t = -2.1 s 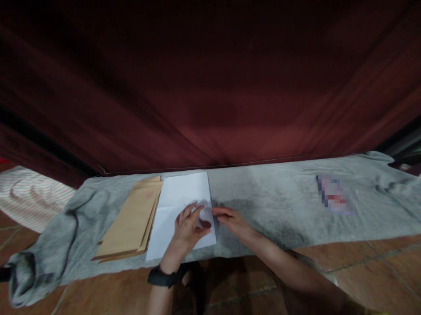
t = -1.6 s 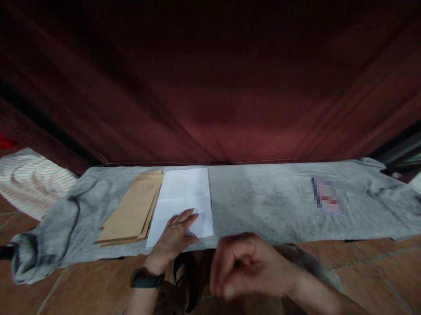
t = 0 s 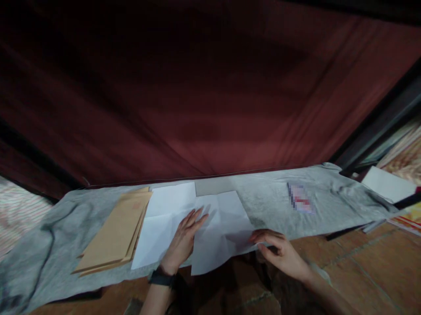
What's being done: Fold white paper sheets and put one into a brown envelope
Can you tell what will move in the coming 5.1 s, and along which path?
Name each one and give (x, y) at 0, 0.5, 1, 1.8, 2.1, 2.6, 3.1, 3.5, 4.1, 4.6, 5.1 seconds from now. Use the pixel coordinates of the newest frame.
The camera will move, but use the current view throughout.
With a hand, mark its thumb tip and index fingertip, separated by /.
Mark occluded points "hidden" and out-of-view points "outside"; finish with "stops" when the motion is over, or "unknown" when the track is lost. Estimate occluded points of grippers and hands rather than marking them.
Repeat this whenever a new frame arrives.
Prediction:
white paper sheet: (221, 229) (233, 225) (227, 207) (227, 209) (228, 209) (228, 209) (226, 211) (230, 209) (229, 224) (230, 215) (229, 216)
left hand: (188, 235)/(208, 216) (209, 234)/(223, 227) (216, 217)/(215, 219) (211, 218)/(206, 208) (211, 218)/(209, 210) (213, 219)/(205, 208) (218, 224)/(204, 213) (226, 225)/(222, 218) (208, 228)/(218, 221) (217, 221)/(218, 218) (215, 219)/(212, 208)
right hand: (259, 244)/(252, 246) (272, 253)/(255, 232) (256, 213)/(253, 216) (251, 211)/(250, 200) (234, 226)/(229, 211) (231, 231)/(228, 215) (229, 237)/(228, 216) (232, 224)/(225, 214) (241, 230)/(232, 230) (247, 222)/(245, 217) (247, 219)/(245, 205)

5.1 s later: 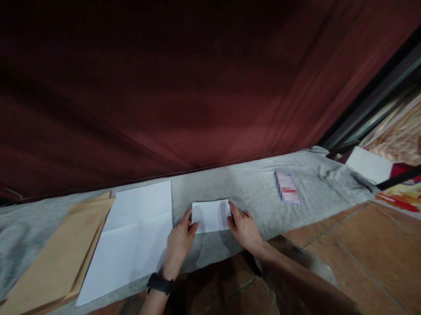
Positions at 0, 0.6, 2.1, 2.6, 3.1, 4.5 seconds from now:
white paper sheet: (211, 216) (211, 216) (211, 218) (213, 217) (215, 221) (225, 210)
brown envelope: (61, 252) (61, 252) (61, 252) (47, 268) (32, 227) (171, 222)
left hand: (194, 223)/(191, 210) (196, 222)/(195, 213) (66, 281)/(37, 289) outside (87, 247)/(66, 266) (213, 222)/(212, 231)
right hand: (231, 219)/(229, 203) (220, 229)/(217, 213) (220, 222)/(219, 206) (222, 216)/(220, 198) (227, 212)/(224, 211) (230, 204)/(228, 204)

